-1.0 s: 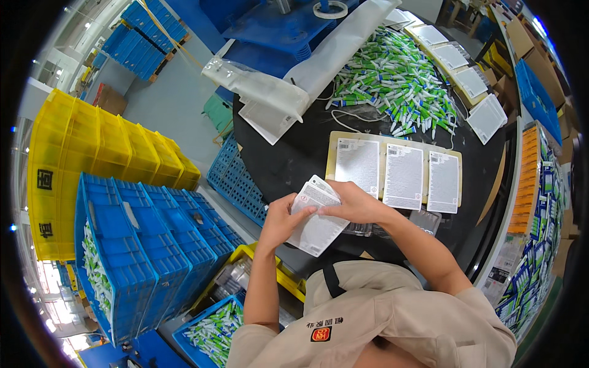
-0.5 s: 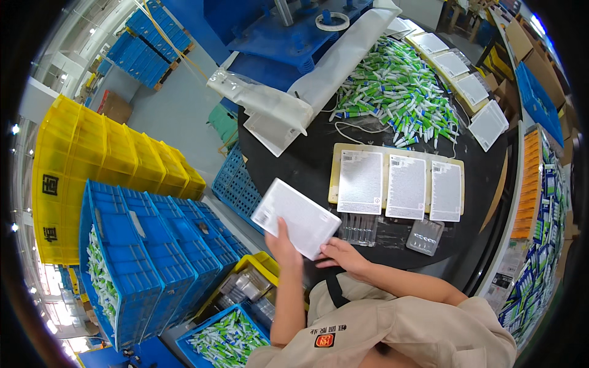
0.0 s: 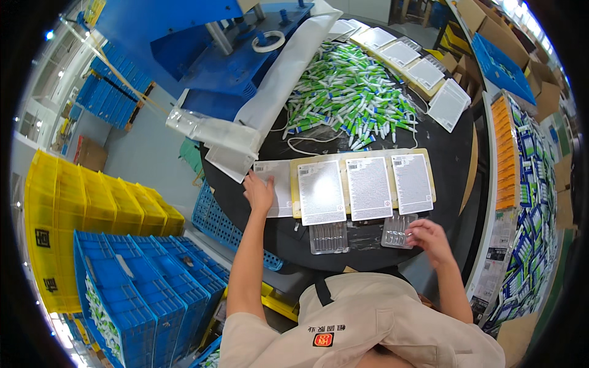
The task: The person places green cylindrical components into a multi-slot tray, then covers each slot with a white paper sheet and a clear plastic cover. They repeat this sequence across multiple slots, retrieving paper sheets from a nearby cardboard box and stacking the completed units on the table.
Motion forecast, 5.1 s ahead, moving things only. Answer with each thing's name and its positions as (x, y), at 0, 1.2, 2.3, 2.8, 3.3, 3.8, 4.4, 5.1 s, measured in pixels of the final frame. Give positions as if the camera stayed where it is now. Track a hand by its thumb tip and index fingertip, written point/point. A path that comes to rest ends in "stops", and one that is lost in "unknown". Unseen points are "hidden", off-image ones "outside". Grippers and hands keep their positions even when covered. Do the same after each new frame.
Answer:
stack of white printed cards: (275, 187) (225, 163) hidden hidden hidden hidden hidden hidden
white-backed blister pack: (425, 74) (425, 74) (370, 183) (415, 169) (422, 174) (423, 167) (450, 147) (450, 147)
white-backed blister pack: (400, 53) (400, 53) (400, 53) (400, 53) (372, 172) (414, 163) (449, 145) (449, 145)
clear plastic blister tray: hidden (395, 226) (395, 226) (395, 226) (395, 226) (395, 226) (397, 224) (379, 221)
left hand: (270, 180)/(251, 171) (268, 270)/(285, 266) (215, 199)/(226, 198) (309, 253)/(302, 245) (331, 259)/(331, 253) (326, 257)/(329, 252) (324, 256)/(324, 254) (322, 253)/(320, 251)
right hand: (416, 229)/(412, 226) (410, 255)/(405, 253) (375, 218)/(371, 198) (416, 203)/(414, 185) (396, 202)/(393, 182) (438, 192)/(438, 177) (407, 245)/(411, 233) (376, 240)/(369, 234)

